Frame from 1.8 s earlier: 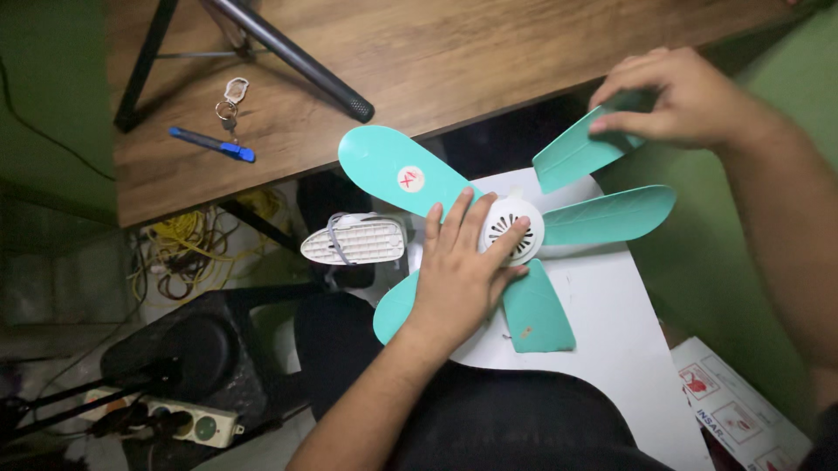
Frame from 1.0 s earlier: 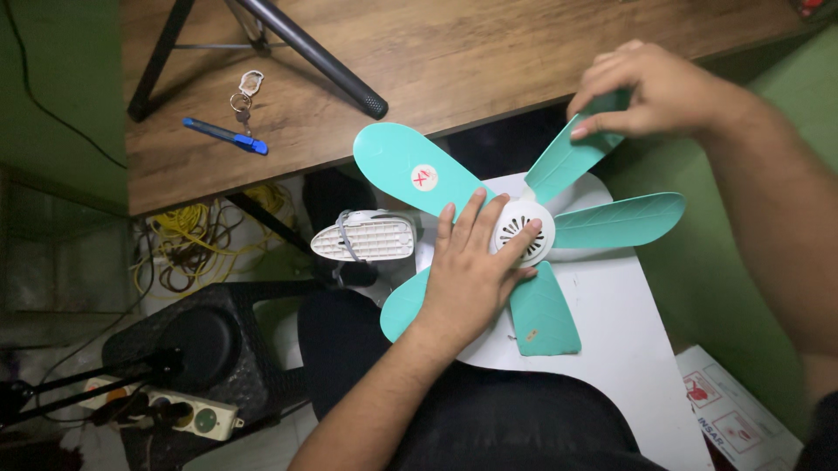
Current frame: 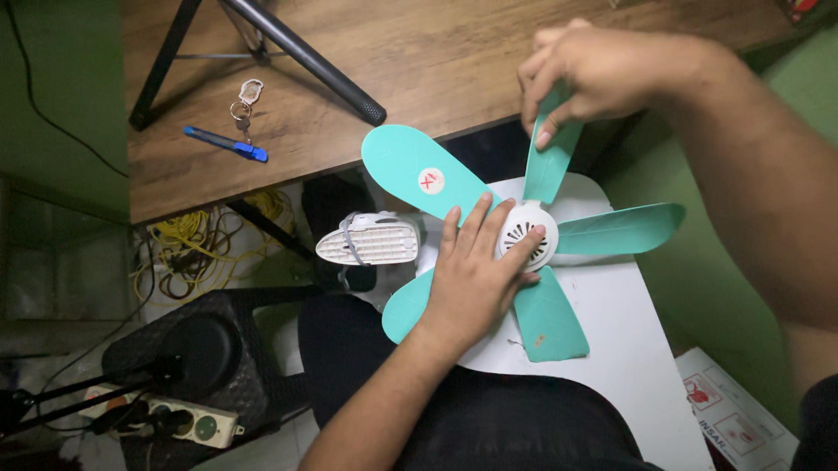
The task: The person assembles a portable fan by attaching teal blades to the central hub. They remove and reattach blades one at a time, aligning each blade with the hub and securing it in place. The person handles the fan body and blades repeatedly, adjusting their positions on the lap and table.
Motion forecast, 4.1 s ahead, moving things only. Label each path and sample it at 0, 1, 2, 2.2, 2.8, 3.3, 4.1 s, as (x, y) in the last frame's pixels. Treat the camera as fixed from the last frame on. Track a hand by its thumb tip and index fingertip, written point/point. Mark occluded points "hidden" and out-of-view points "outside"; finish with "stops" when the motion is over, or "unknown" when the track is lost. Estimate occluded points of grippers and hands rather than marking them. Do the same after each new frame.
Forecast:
portable fan body with white hub and clip: (526, 238) (529, 242) (515, 231) (491, 218) (474, 212) (524, 180) (491, 193)
rounded teal fan blade: (554, 141) (553, 134) (536, 106) (492, 82) (423, 60) (470, 33) (431, 122)
rounded teal fan blade: (621, 232) (629, 233) (625, 210) (623, 177) (632, 99) (710, 51) (550, 116)
teal fan blade with broken tip: (549, 318) (557, 323) (561, 311) (555, 298) (591, 288) (672, 272) (604, 224)
rounded teal fan blade: (414, 304) (420, 306) (416, 303) (402, 301) (461, 275) (487, 340) (487, 323)
left hand: (537, 280)/(544, 231) (539, 280)/(547, 236) (528, 266)/(527, 218) (511, 253)/(497, 204) (516, 251)/(463, 212) (585, 237)/(524, 156) (528, 211)/(484, 162)
right hand: (539, 154)/(531, 136) (541, 116)/(538, 94) (575, 110)/(600, 25) (714, 93)/(742, 76) (523, 263)/(512, 188) (513, 229)/(505, 179) (516, 203)/(502, 191)

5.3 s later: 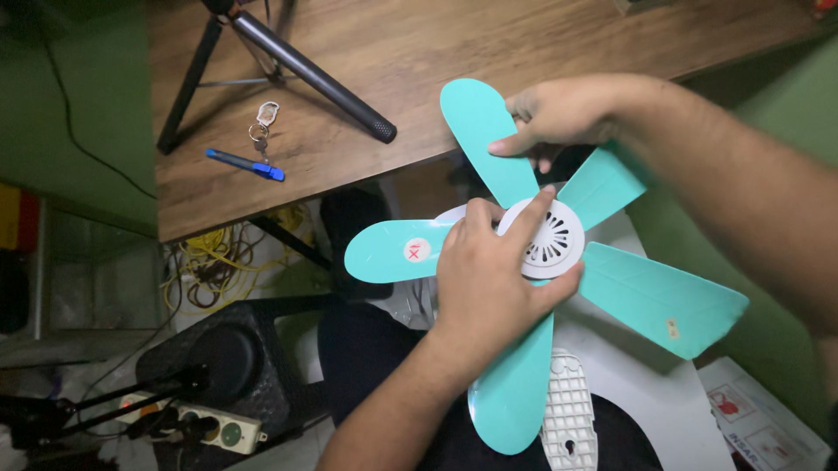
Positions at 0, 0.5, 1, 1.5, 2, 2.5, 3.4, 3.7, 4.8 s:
portable fan body with white hub and clip: (543, 238) (544, 237) (540, 239) (532, 239) (520, 245) (523, 246) (517, 244) (515, 246) (498, 248)
rounded teal fan blade: (487, 141) (489, 132) (486, 127) (477, 131) (470, 138) (471, 141) (465, 141) (463, 143) (445, 148)
rounded teal fan blade: (613, 177) (611, 178) (617, 167) (616, 164) (619, 160) (626, 162) (621, 160) (617, 161) (598, 129)
teal fan blade with broken tip: (661, 300) (655, 296) (646, 298) (647, 299) (629, 307) (635, 309) (627, 304) (623, 305) (605, 305)
rounded teal fan blade: (515, 377) (511, 369) (505, 364) (500, 366) (484, 370) (487, 373) (483, 371) (480, 371) (469, 374)
left hand: (576, 275)/(551, 193) (568, 272)/(547, 199) (567, 274)/(541, 204) (559, 273)/(530, 205) (545, 280)/(521, 209) (548, 282)/(524, 209) (545, 281)/(521, 208) (542, 281)/(519, 207) (524, 280)/(499, 209)
right hand: (492, 152)/(497, 152) (492, 148)/(492, 144) (493, 146)/(494, 136) (494, 150)/(506, 127) (587, 237)/(540, 193) (557, 233)/(541, 204) (556, 231)/(544, 204) (558, 233)/(534, 203) (568, 93)/(541, 39)

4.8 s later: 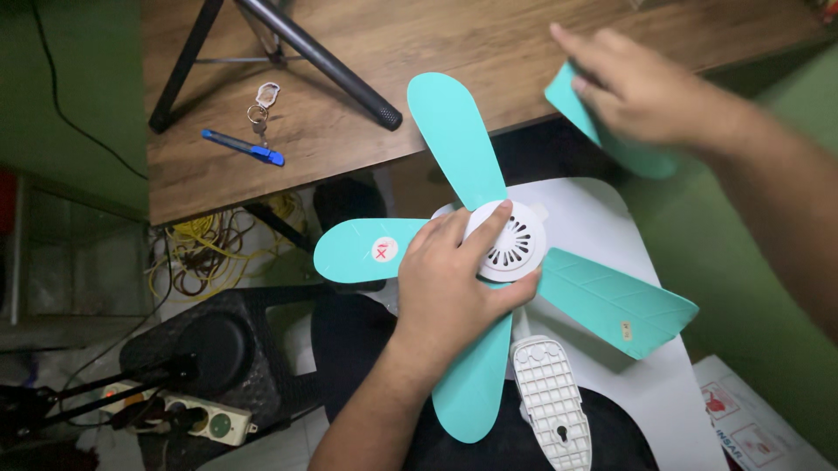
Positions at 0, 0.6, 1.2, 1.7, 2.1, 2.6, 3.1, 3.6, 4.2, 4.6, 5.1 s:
portable fan body with white hub and clip: (507, 242) (506, 246) (505, 249) (505, 250) (506, 252) (512, 265) (511, 264) (504, 259) (496, 261) (496, 262) (492, 266)
rounded teal fan blade: (456, 139) (453, 139) (451, 141) (443, 152) (436, 157) (424, 179) (399, 188) (398, 191) (393, 192) (387, 192) (380, 194)
rounded teal fan blade: (609, 124) (543, 77) (552, 69) stops
teal fan blade with broken tip: (615, 302) (618, 305) (620, 308) (622, 302) (597, 292) (601, 282) (598, 269) (588, 267) (588, 267) (595, 241) (579, 52)
rounded teal fan blade: (475, 369) (474, 372) (476, 375) (487, 385) (494, 392) (530, 395) (549, 395) (545, 386) (538, 385) stops
left hand: (533, 275)/(509, 203) (532, 279)/(508, 208) (534, 282)/(507, 210) (538, 280)/(502, 213) (537, 280)/(500, 216) (515, 320)/(493, 230) (480, 291)/(543, 232) (492, 288)/(531, 228) (490, 293)/(533, 223) (475, 293)/(534, 223) (473, 293)/(528, 223)
right hand: (580, 87)/(555, 30) (550, 35)/(548, 25) (558, 30)/(550, 10) (581, 257)/(553, 213) (557, 323)/(558, 242) (580, 308)/(552, 236) (588, 297)/(546, 228) (554, 292)/(540, 228) (557, 293)/(531, 228) (567, 246)/(535, 183) (571, 21)/outside

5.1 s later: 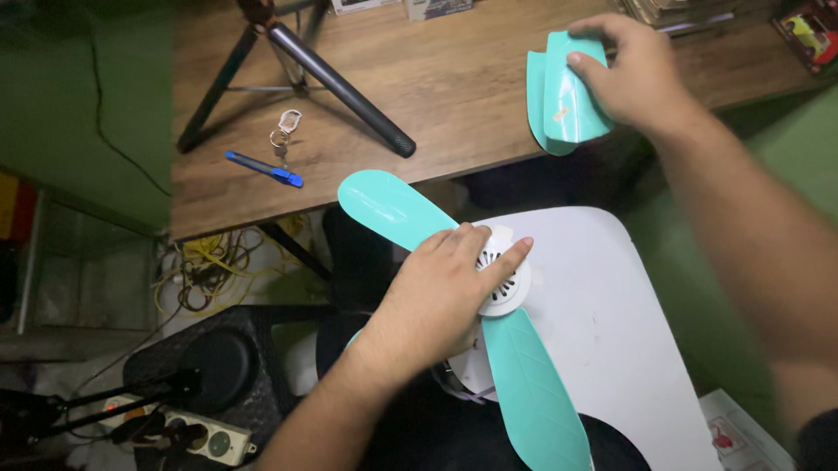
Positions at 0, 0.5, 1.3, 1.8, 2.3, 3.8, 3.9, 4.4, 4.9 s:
portable fan body with white hub and clip: (496, 279) (491, 278) (493, 278) (494, 275) (489, 281) (490, 293) stops
rounded teal fan blade: (394, 209) (389, 208) (387, 215) (384, 236) (380, 276) (426, 402) (427, 404) (427, 406) (419, 405)
rounded teal fan blade: (536, 395) (523, 385) (535, 388) (569, 383) (602, 369) (592, 248) (591, 250) (599, 258) (599, 262)
left hand: (477, 305)/(530, 239) (479, 301)/(526, 236) (478, 298)/(523, 237) (482, 306)/(504, 243) (496, 323)/(495, 233) (491, 336)/(500, 263) (495, 338)/(502, 263) (509, 343)/(505, 265) (504, 339)/(501, 263)
right hand: (568, 63)/(573, 29) (560, 67)/(565, 45) (550, 74)/(558, 44) (527, 318)/(502, 229) (563, 332)/(499, 260) (556, 298)/(509, 257) (550, 301)/(512, 257) stops

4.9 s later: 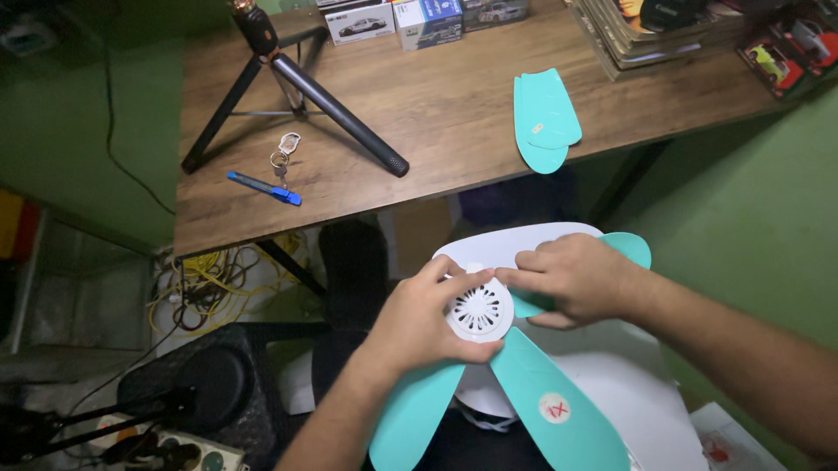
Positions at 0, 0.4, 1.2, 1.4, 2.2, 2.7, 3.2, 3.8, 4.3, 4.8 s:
portable fan body with white hub and clip: (479, 310) (479, 309) (463, 306) (466, 305) (470, 315) (470, 316) (470, 317) (476, 300) (477, 274) (466, 240)
rounded teal fan blade: (414, 415) (415, 413) (405, 412) (406, 411) (410, 413) (410, 413) (412, 416) (462, 413) (536, 401) (534, 347)
rounded teal fan blade: (581, 273) (584, 274) (598, 272) (590, 240) (542, 107) (545, 116) (544, 116) (562, 102) stops
left hand: (495, 349)/(491, 276) (494, 347)/(491, 276) (481, 344)/(478, 272) (482, 342)/(479, 272) (487, 353)/(482, 284) (485, 354)/(483, 284) (489, 356)/(481, 282) (506, 329)/(468, 272) (512, 281)/(458, 251) (491, 240)/(445, 222)
right hand: (536, 319)/(499, 277) (534, 318)/(498, 276) (533, 307)/(501, 261) (547, 240)/(513, 184) (544, 80)/(544, 66) (542, 94)/(540, 85) (546, 94)/(541, 83) (515, 278)/(492, 257) (523, 395)/(490, 364) (506, 381)/(487, 343)

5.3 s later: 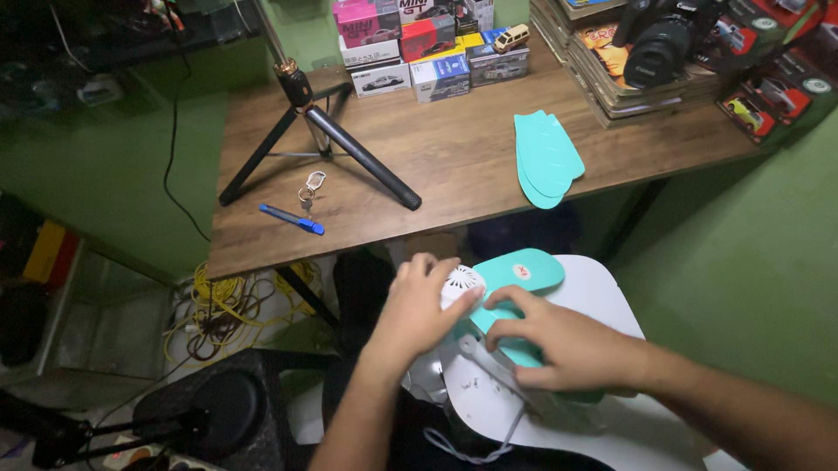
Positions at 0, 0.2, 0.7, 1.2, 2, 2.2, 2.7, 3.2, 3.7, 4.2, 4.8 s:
portable fan body with white hub and clip: (461, 288) (458, 292) (460, 301) (457, 309) (459, 309) (460, 308) (462, 309) (462, 309) (460, 312) (448, 315) (448, 318)
rounded teal fan blade: (537, 351) (541, 348) (542, 341) (541, 353) (543, 356) (544, 356) (546, 359) (547, 359) (547, 364) (562, 371) (560, 207)
left hand: (478, 296)/(456, 261) (479, 345)/(480, 287) (476, 330)/(483, 295) (478, 330)/(481, 309) (478, 332)/(482, 314) (480, 331)/(483, 314) (479, 331)/(485, 315) (480, 330)/(483, 316) (479, 332)/(482, 319) (469, 337)/(470, 319) (471, 340)/(471, 324)
right hand: (523, 377)/(490, 349) (532, 371)/(493, 332) (523, 353)/(495, 305) (506, 365)/(487, 301) (504, 368)/(486, 298) (506, 367)/(486, 297) (509, 366)/(487, 298) (507, 369)/(489, 299) (506, 373)/(489, 304) (504, 380)/(492, 308) (561, 202)/(554, 156)

